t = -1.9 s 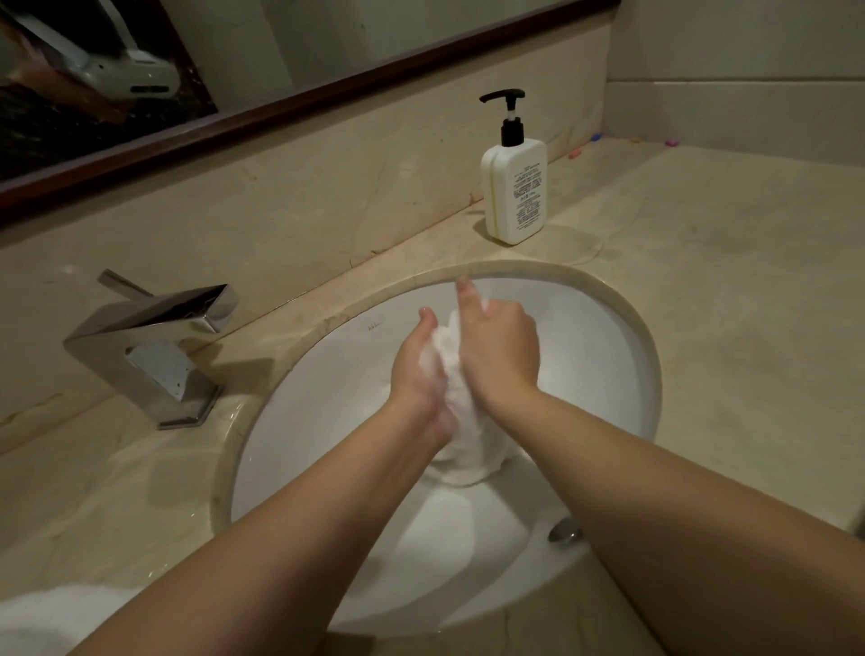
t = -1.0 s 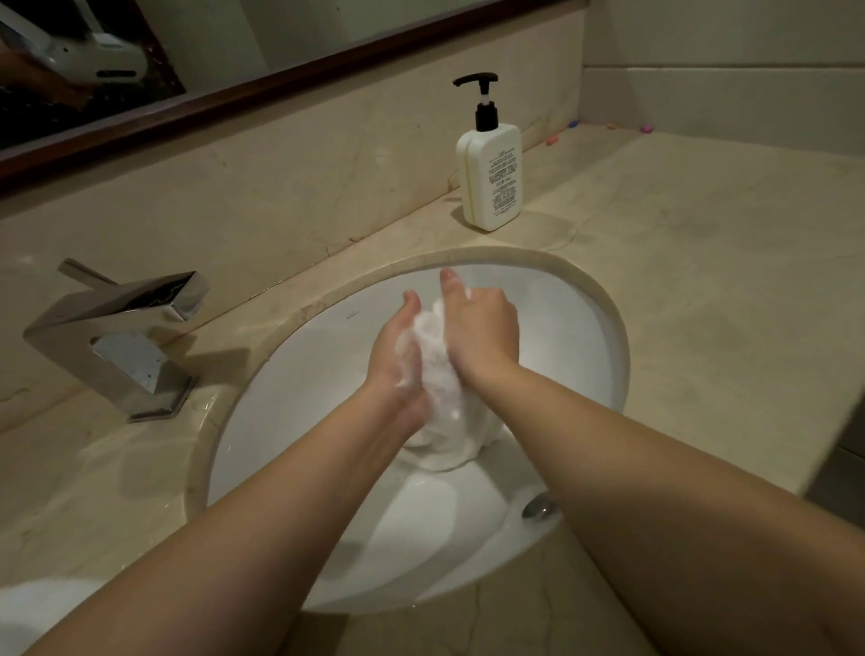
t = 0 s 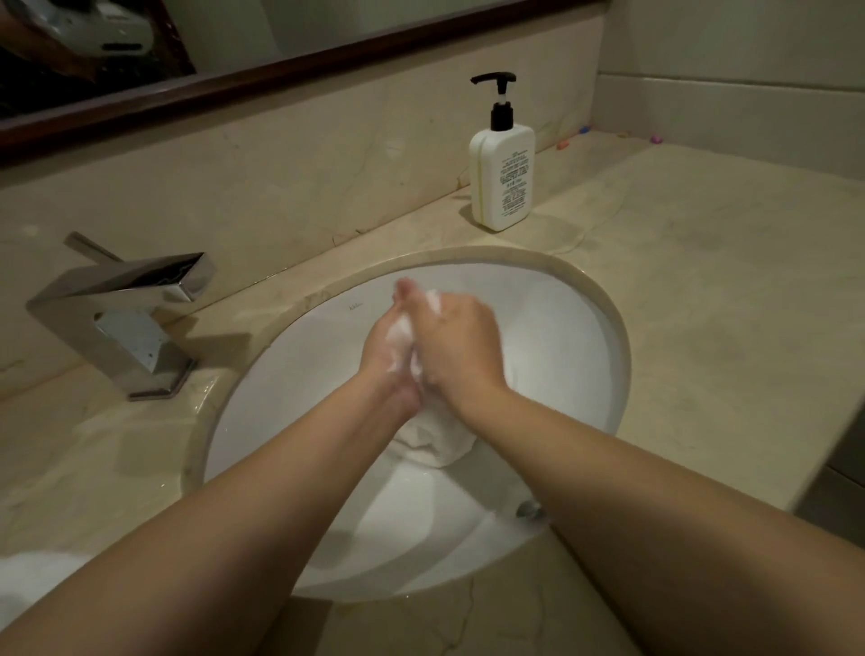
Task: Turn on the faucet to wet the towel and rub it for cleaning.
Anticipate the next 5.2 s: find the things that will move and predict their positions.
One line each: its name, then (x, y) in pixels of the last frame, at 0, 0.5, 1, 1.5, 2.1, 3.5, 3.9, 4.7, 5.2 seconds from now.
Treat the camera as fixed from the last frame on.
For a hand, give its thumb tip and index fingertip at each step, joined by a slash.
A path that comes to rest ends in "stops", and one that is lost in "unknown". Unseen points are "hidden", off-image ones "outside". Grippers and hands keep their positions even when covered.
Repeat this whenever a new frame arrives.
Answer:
small wet white towel: (432, 422) (433, 380) (430, 392) (424, 386) (425, 383) (433, 360) (433, 383) (424, 376) (417, 354)
left hand: (402, 293)/(441, 315) (402, 274)/(461, 298) (396, 353)/(392, 358) (400, 325)/(390, 349) (420, 333)/(416, 367) (361, 250)/(394, 265) (377, 245)/(412, 273) (352, 257)/(384, 293) (316, 215)/(346, 261)
right hand: (400, 273)/(414, 334) (423, 259)/(435, 321) (431, 344)/(446, 329) (448, 318)/(451, 335) (444, 307)/(451, 319) (457, 226)/(450, 274) (419, 254)/(447, 315) (446, 249)/(438, 294) (465, 222)/(458, 245)

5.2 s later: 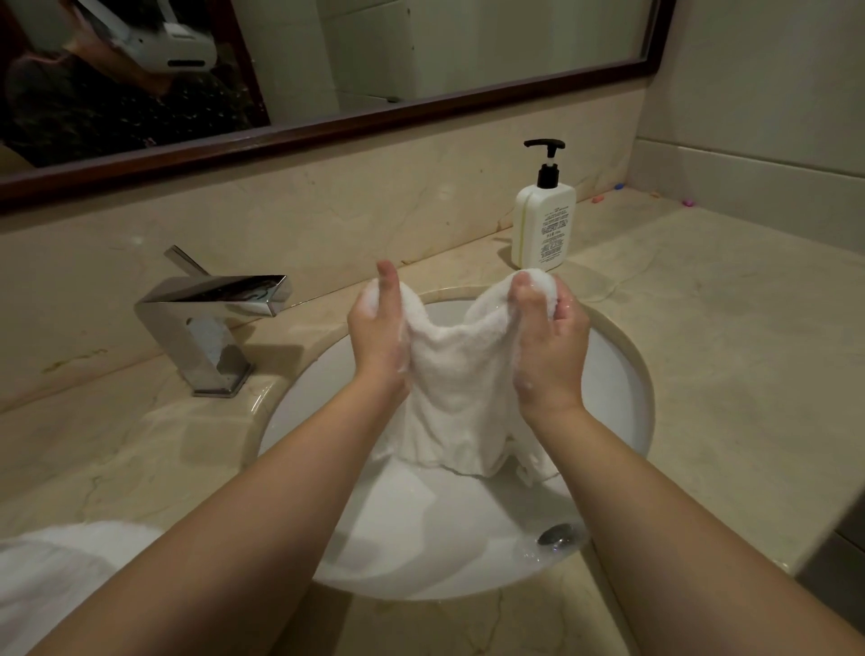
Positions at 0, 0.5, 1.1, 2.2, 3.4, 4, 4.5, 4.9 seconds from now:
small wet white towel: (459, 383) (461, 442) (475, 412) (456, 450) (470, 439) (471, 428) (462, 457) (473, 436)
left hand: (384, 252)/(401, 292) (439, 286)/(460, 302) (467, 323)/(472, 347) (437, 300)/(476, 349) (439, 313)/(483, 347) (439, 315)/(487, 349) (438, 313)/(477, 344) (444, 312)/(487, 343)
right hand: (516, 272)/(509, 292) (465, 303)/(462, 346) (504, 288)/(507, 335) (457, 305)/(466, 365) (467, 304)/(475, 362) (471, 301)/(478, 361) (456, 306)/(467, 366) (469, 300)/(478, 360)

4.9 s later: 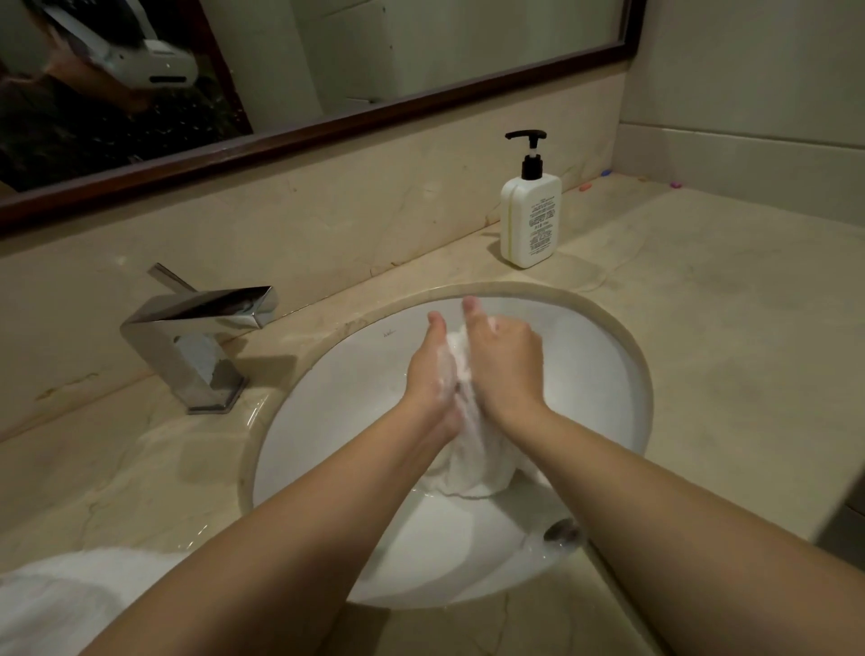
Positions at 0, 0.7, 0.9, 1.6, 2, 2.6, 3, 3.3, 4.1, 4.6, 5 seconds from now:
small wet white towel: (472, 436) (471, 430) (469, 418) (458, 431) (456, 430) (459, 424) (455, 418) (452, 387) (465, 380) (473, 422) (464, 427)
left hand: (435, 311)/(481, 340) (430, 307)/(487, 342) (421, 294)/(448, 331) (433, 400)/(418, 406) (437, 380)/(428, 398) (446, 367)/(430, 362) (418, 369)/(407, 378) (430, 318)/(419, 330) (444, 309)/(434, 316) (437, 290)/(464, 335) (456, 307)/(472, 345)
right hand: (459, 298)/(472, 359) (464, 302)/(473, 359) (484, 296)/(502, 346) (465, 385)/(483, 375) (478, 385)/(497, 394) (481, 379)/(499, 391) (470, 368)/(485, 372) (477, 307)/(503, 351) (510, 264)/(504, 307) (474, 277)/(474, 347) (469, 295)/(478, 357)

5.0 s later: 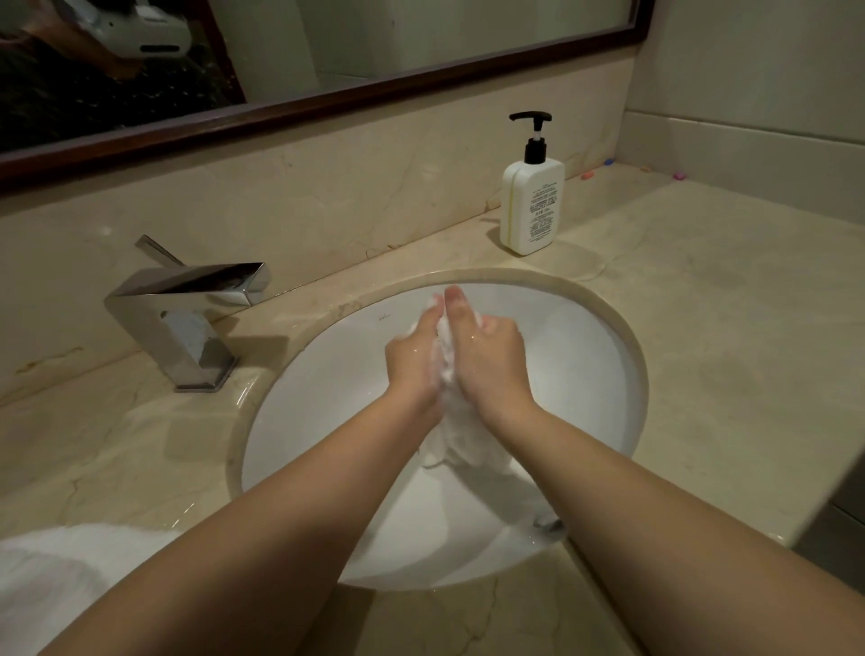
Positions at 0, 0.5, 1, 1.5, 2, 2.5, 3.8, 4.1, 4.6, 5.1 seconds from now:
small wet white towel: (457, 413) (465, 419) (482, 423) (478, 427) (461, 439) (471, 432) (470, 455) (476, 440) (455, 401) (461, 417)
left hand: (453, 291)/(468, 331) (453, 292)/(478, 335) (467, 293)/(484, 333) (459, 291)/(479, 334) (443, 292)/(479, 335) (440, 287)/(479, 333) (435, 300)/(483, 341) (434, 293)/(489, 334) (434, 348)/(436, 348) (456, 394)/(430, 420)
right hand: (467, 279)/(474, 343) (471, 283)/(462, 349) (485, 277)/(472, 338) (482, 278)/(471, 343) (467, 284)/(467, 352) (475, 279)/(475, 347) (461, 288)/(468, 358) (472, 284)/(473, 353) (460, 317)/(462, 331) (462, 384)/(472, 368)

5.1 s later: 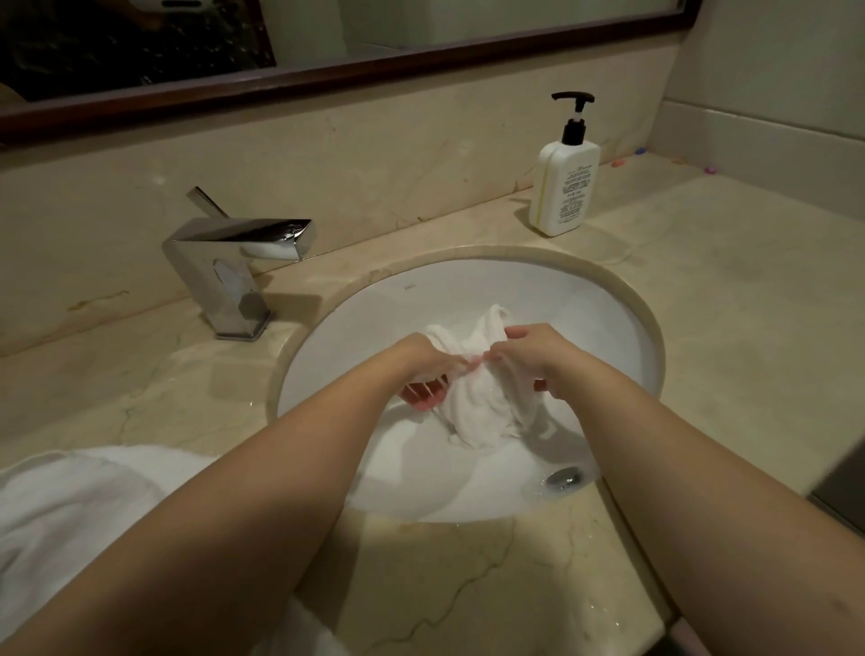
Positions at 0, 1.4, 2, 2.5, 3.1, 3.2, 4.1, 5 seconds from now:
small wet white towel: (480, 385) (473, 342) (488, 333) (503, 345) (480, 387) (494, 364) (497, 359) (500, 370)
left hand: (478, 364)/(450, 386) (408, 253)/(413, 274) (452, 246)/(460, 264) (483, 239)/(497, 283) (457, 253)/(500, 300) (459, 244)/(505, 296) (459, 276)/(515, 307) (457, 279)/(503, 309)
right hand: (484, 353)/(493, 341) (514, 278)/(509, 300) (542, 242)/(545, 261) (533, 238)/(528, 266) (487, 257)/(484, 320) (508, 250)/(503, 311) (500, 254)/(493, 313) (503, 256)/(495, 313)

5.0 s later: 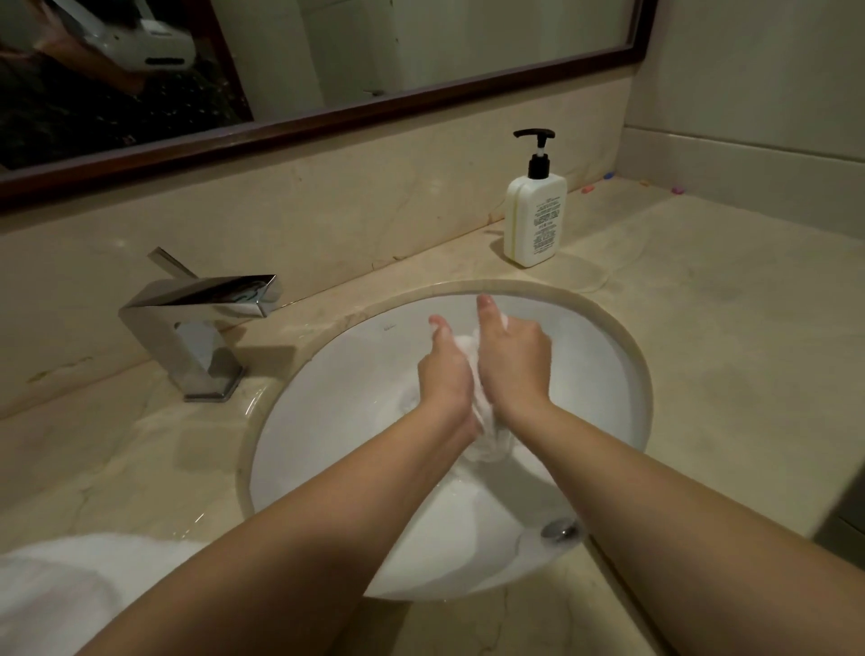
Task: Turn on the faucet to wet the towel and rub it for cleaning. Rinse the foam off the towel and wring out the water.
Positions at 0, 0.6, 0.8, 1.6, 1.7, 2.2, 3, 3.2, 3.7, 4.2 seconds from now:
small wet white towel: (484, 413) (463, 447) (481, 426) (451, 421) (448, 406) (406, 416) (387, 415) (382, 405) (373, 401) (369, 397)
left hand: (434, 320)/(484, 347) (428, 322)/(483, 345) (428, 321)/(484, 343) (424, 302)/(458, 346) (431, 296)/(455, 346) (381, 358)/(378, 362) (338, 379)/(326, 377) (328, 371)/(333, 371) (314, 371)/(324, 372) (319, 375)/(318, 369)
right hand: (477, 296)/(473, 355) (462, 306)/(459, 362) (472, 299)/(469, 357) (455, 307)/(456, 369) (469, 305)/(449, 357) (382, 337)/(377, 364) (241, 240)/(274, 273) (198, 255)/(242, 268) (169, 268)/(224, 275) (186, 281)/(236, 273)

